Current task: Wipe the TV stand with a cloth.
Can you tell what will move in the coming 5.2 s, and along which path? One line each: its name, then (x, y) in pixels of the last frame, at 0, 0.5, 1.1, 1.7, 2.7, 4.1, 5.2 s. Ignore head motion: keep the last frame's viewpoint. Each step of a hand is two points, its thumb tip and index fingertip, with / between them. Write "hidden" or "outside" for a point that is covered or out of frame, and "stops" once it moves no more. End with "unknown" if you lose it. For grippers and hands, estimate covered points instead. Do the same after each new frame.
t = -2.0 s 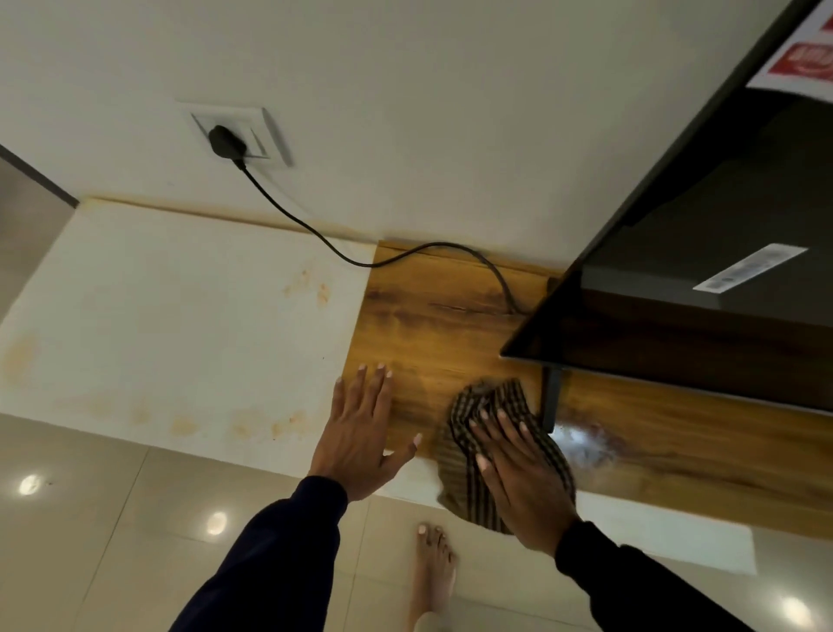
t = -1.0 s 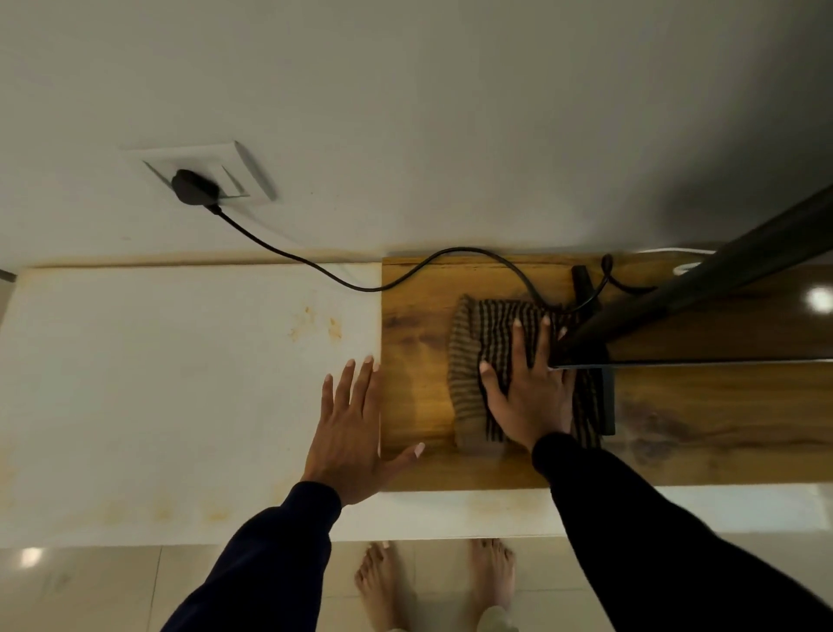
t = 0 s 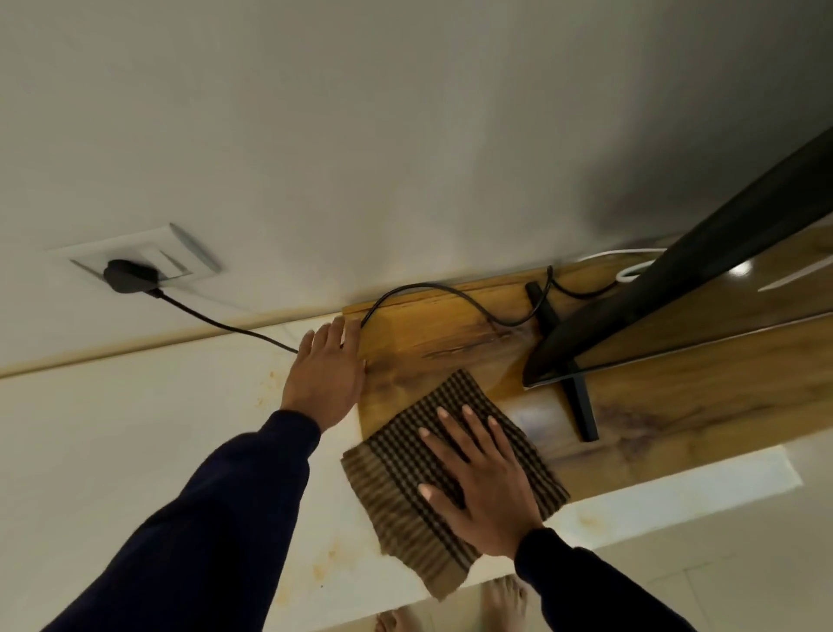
brown checkered cloth: (449, 480) (487, 403) (374, 379) (470, 368) (487, 481) (756, 493) (458, 559)
black power cable: (366, 319) (373, 288) (341, 263) (345, 286) (344, 348) stops
left hand: (358, 363)/(350, 326) (373, 288)/(381, 278) (332, 276)/(348, 250) (334, 290)/(344, 274) (371, 413)/(367, 378) (590, 585)/(534, 540) outside
right hand: (428, 481)/(428, 428) (472, 372)/(498, 340) (321, 371)/(339, 330) (458, 355)/(486, 329) (470, 473)/(481, 434) (763, 504)/(726, 469) (452, 596)/(456, 554)

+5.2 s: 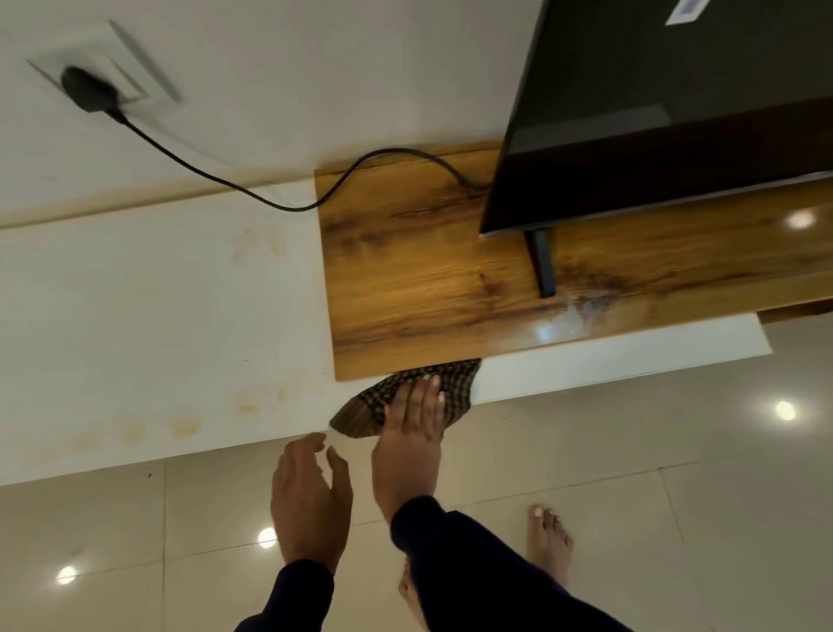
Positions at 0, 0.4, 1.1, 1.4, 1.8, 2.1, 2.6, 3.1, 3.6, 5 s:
brown checkered cloth: (410, 397) (354, 424) (725, 358) (748, 364) (697, 360) (560, 382) (366, 417) (274, 400) (260, 333) (266, 259)
left hand: (329, 456)/(323, 446) (293, 442)/(281, 436) (460, 431)/(438, 412) (483, 430)/(460, 411) (478, 428)/(457, 410) (436, 429)/(420, 412) (318, 463)/(315, 449) (217, 463)/(220, 446) (206, 336)/(192, 325) (122, 299)/(83, 268)
right hand: (399, 423)/(411, 396) (373, 444)/(343, 410) (744, 356)/(732, 327) (782, 349)/(773, 332) (668, 370)/(685, 336) (529, 427)/(545, 375) (367, 451)/(346, 400) (246, 409)/(239, 364) (245, 313)/(264, 275) (217, 247)/(260, 215)

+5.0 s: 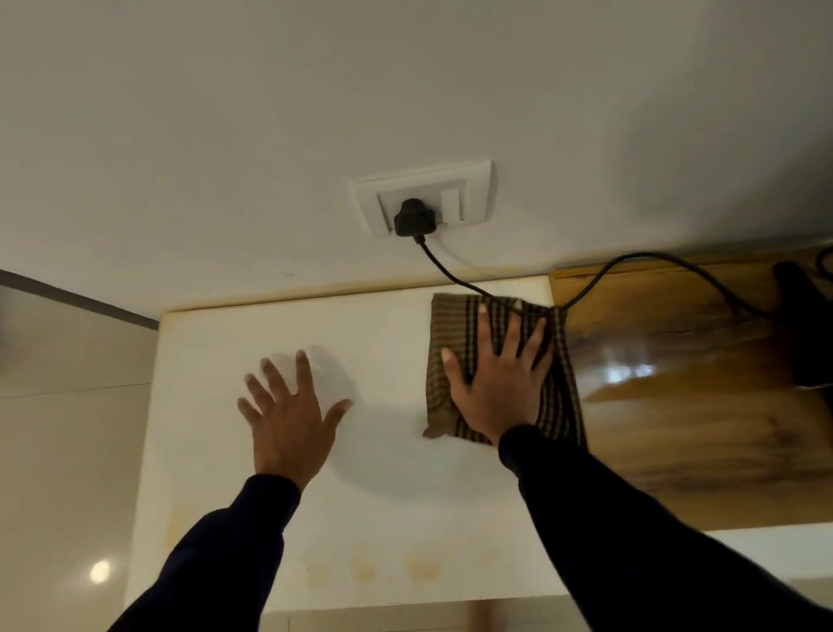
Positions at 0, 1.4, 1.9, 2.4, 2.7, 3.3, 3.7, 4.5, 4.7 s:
brown checkered cloth: (501, 371) (361, 358) (219, 377) (279, 429) (427, 401) (498, 495) (376, 514) (180, 556) (194, 560)
left hand: (342, 405)/(298, 365) (281, 422)/(261, 377) (147, 461)/(144, 408) (209, 464)/(206, 418) (301, 478)/(289, 423) (341, 481)/(318, 425) (226, 540)/(202, 476) outside/(22, 565) (71, 627)/(62, 553)
right hand: (449, 354)/(486, 316) (306, 339)/(342, 301) (159, 390)/(167, 335) (235, 444)/(227, 395) (385, 395)/(392, 347) (446, 469)/(481, 421) (314, 494)/(352, 439) (81, 599)/(101, 538) (137, 624)/(124, 571)

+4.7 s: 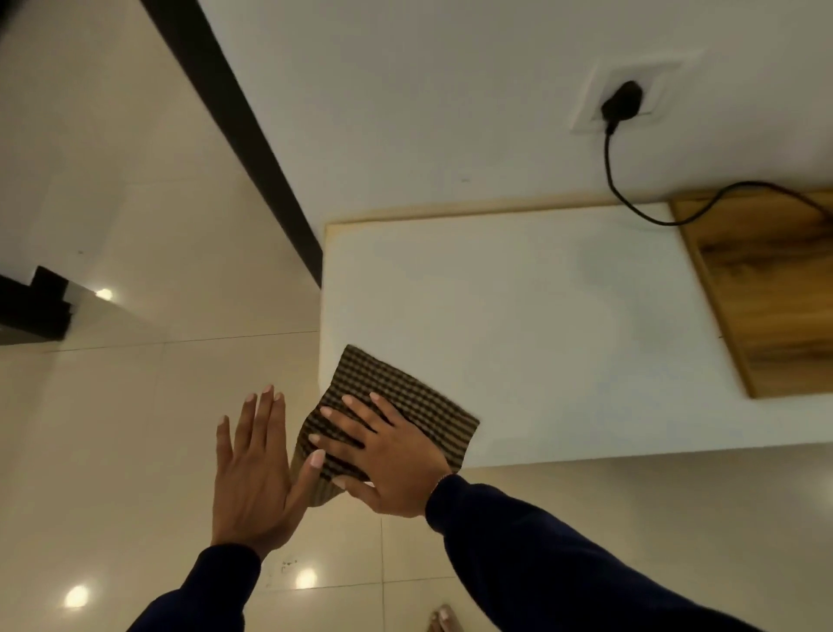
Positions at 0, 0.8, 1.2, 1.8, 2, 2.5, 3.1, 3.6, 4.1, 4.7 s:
brown checkered cloth: (384, 424) (647, 383) (671, 399) (615, 284) (617, 265) (667, 317) (635, 406) (453, 401) (391, 399) (389, 298)
left hand: (316, 445)/(280, 400) (537, 414)/(488, 361) (555, 392)/(503, 343) (559, 355)/(519, 306) (550, 354)/(511, 306) (560, 366)/(517, 318) (529, 403)/(489, 357) (399, 411)/(369, 372) (332, 400)/(306, 371) (357, 353)/(329, 319)
right hand: (341, 473)/(322, 430) (615, 375)/(618, 334) (638, 383)/(654, 345) (588, 273)/(582, 240) (594, 251)/(597, 219) (645, 297)/(669, 269) (587, 404)/(605, 363) (397, 414)/(405, 368) (323, 439)/(314, 390) (361, 314)/(337, 285)

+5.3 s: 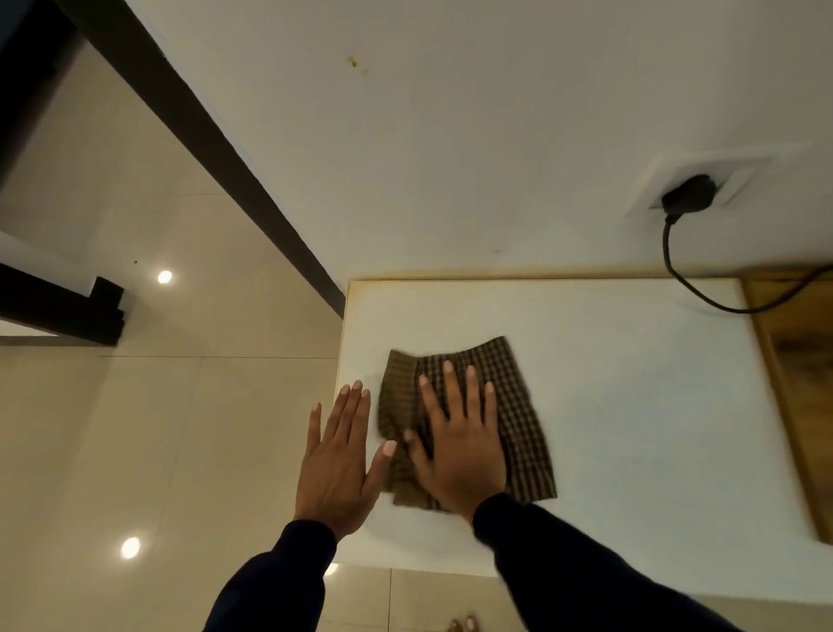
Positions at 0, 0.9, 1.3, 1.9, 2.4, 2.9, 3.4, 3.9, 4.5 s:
brown checkered cloth: (466, 424) (469, 414) (532, 364) (511, 516) (571, 406) (684, 343) (701, 465) (557, 539) (751, 564)
left hand: (386, 437)/(365, 393) (416, 444)/(395, 398) (442, 417)/(420, 378) (455, 424)/(432, 380) (514, 427)/(485, 383) (585, 408)/(552, 365) (579, 441)/(548, 394) (522, 527)/(496, 467) (661, 574)/(633, 616)
right hand: (409, 428)/(430, 379) (438, 426)/(412, 393) (502, 358)/(519, 318) (497, 588)/(468, 525) (543, 425)/(518, 375) (654, 333)/(676, 296) (653, 453)/(685, 412) (526, 598)/(502, 543) (759, 584)/(735, 524)

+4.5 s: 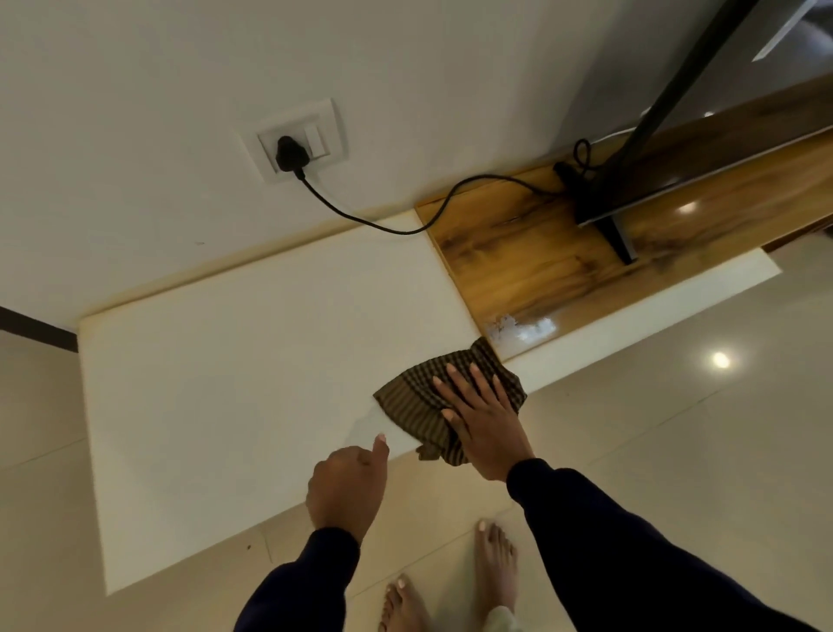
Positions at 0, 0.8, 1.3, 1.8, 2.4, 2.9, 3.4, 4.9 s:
brown checkered cloth: (449, 400) (486, 490) (624, 480) outside outside outside outside outside
left hand: (380, 436)/(379, 478) (470, 449)/(469, 462) (693, 441)/(673, 473) outside/(827, 302) outside outside outside outside
right hand: (450, 409)/(440, 379) (512, 497)/(490, 462) (679, 445)/(580, 461) outside outside outside outside outside

